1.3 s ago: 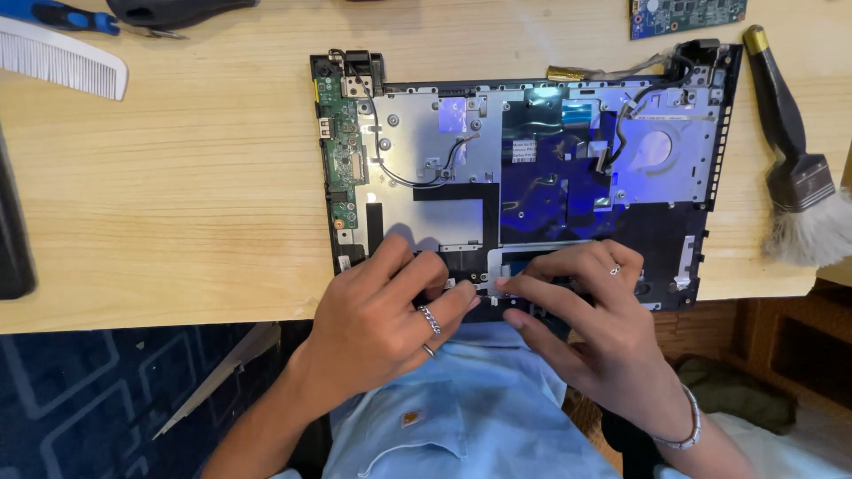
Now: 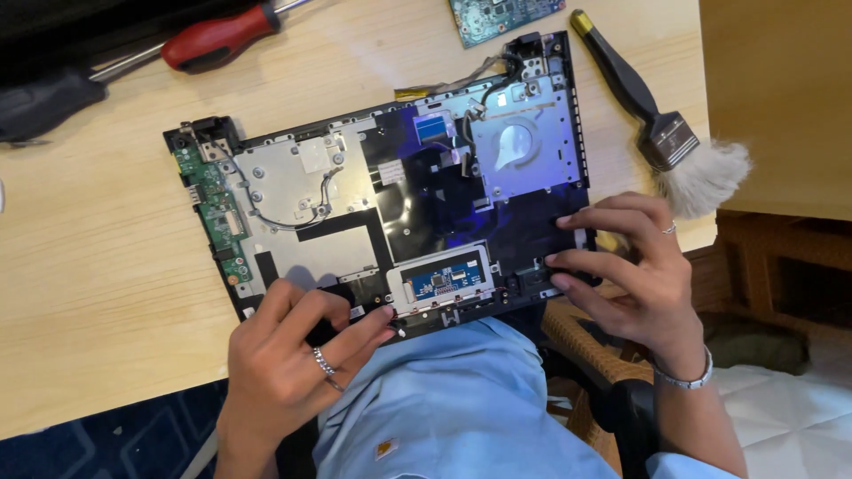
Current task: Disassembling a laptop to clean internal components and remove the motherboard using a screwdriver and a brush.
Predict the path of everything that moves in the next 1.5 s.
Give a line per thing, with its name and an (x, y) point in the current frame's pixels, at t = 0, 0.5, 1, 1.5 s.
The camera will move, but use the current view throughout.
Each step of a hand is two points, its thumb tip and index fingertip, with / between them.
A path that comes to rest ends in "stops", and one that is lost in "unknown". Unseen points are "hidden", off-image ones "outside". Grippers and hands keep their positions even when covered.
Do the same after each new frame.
right hand: (553, 271)/(557, 256) (564, 280)/(560, 262) (555, 280)/(566, 258) (579, 264)/(574, 257)

